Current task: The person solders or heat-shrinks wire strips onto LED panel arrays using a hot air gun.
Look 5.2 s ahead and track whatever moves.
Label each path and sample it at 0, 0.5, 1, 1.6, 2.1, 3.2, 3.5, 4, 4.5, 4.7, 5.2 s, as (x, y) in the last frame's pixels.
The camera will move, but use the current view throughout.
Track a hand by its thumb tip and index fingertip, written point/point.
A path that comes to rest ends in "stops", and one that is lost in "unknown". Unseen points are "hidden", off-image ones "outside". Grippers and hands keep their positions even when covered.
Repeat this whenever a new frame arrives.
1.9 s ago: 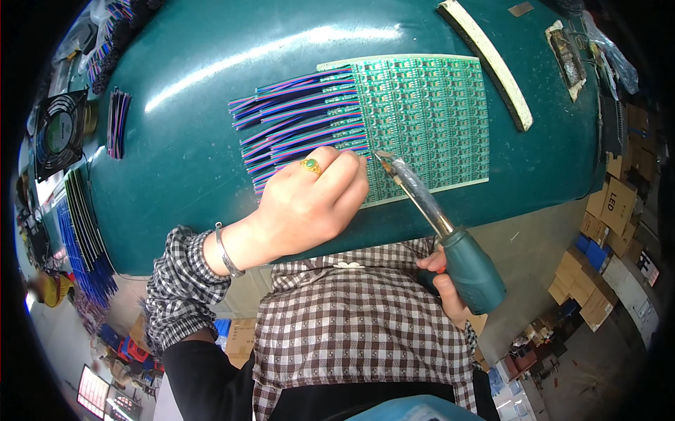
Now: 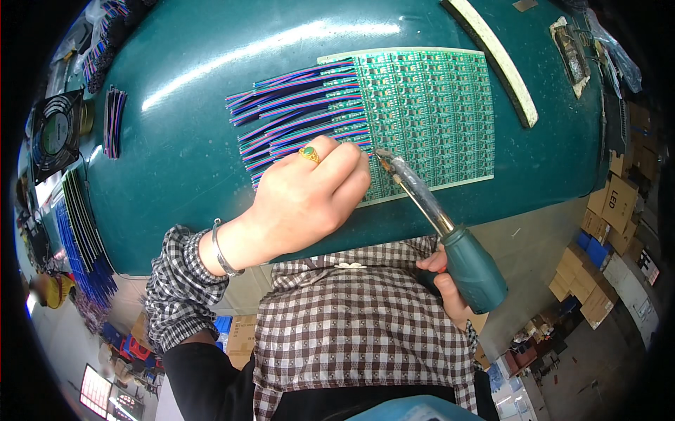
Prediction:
green-handled soldering gun: (452, 237) (456, 238) (453, 238) (455, 238) (455, 240) (451, 237) (455, 239) (453, 239) (452, 238) (450, 240) (496, 233)
left hand: (344, 182)/(353, 168) (336, 183)/(357, 161) (335, 184)/(358, 160) (336, 183)/(359, 159) (335, 183)/(359, 160) (336, 183)/(359, 157) (336, 183)/(359, 158) (344, 181)/(354, 163) (344, 179)/(352, 164) (337, 184)/(355, 160) (346, 178)/(364, 155)
right hand: (435, 277)/(434, 251) (434, 281)/(440, 243) (422, 280)/(437, 248) (435, 278)/(439, 243) (429, 278)/(442, 247) (432, 280)/(439, 240) (434, 280)/(439, 242) (437, 282)/(440, 245) (432, 281)/(433, 251) (431, 283)/(434, 249) (477, 270)/(474, 233)

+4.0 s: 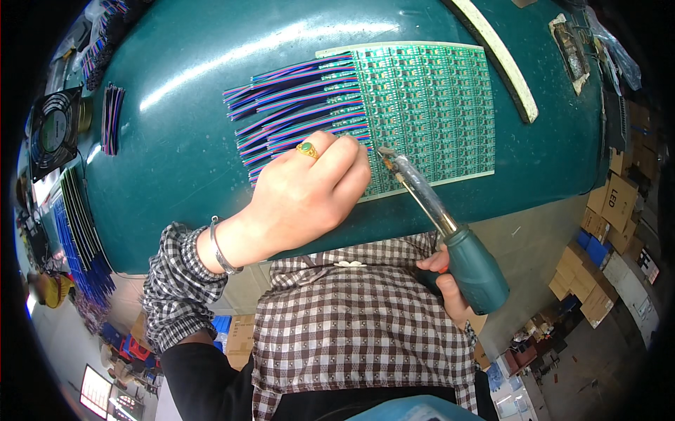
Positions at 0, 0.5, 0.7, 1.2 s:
green-handled soldering gun: (455, 236) (453, 235) (451, 237) (498, 229)
right hand: (439, 279)/(441, 242) (434, 279)/(434, 248) (432, 280)/(435, 246) (479, 268)/(475, 230)

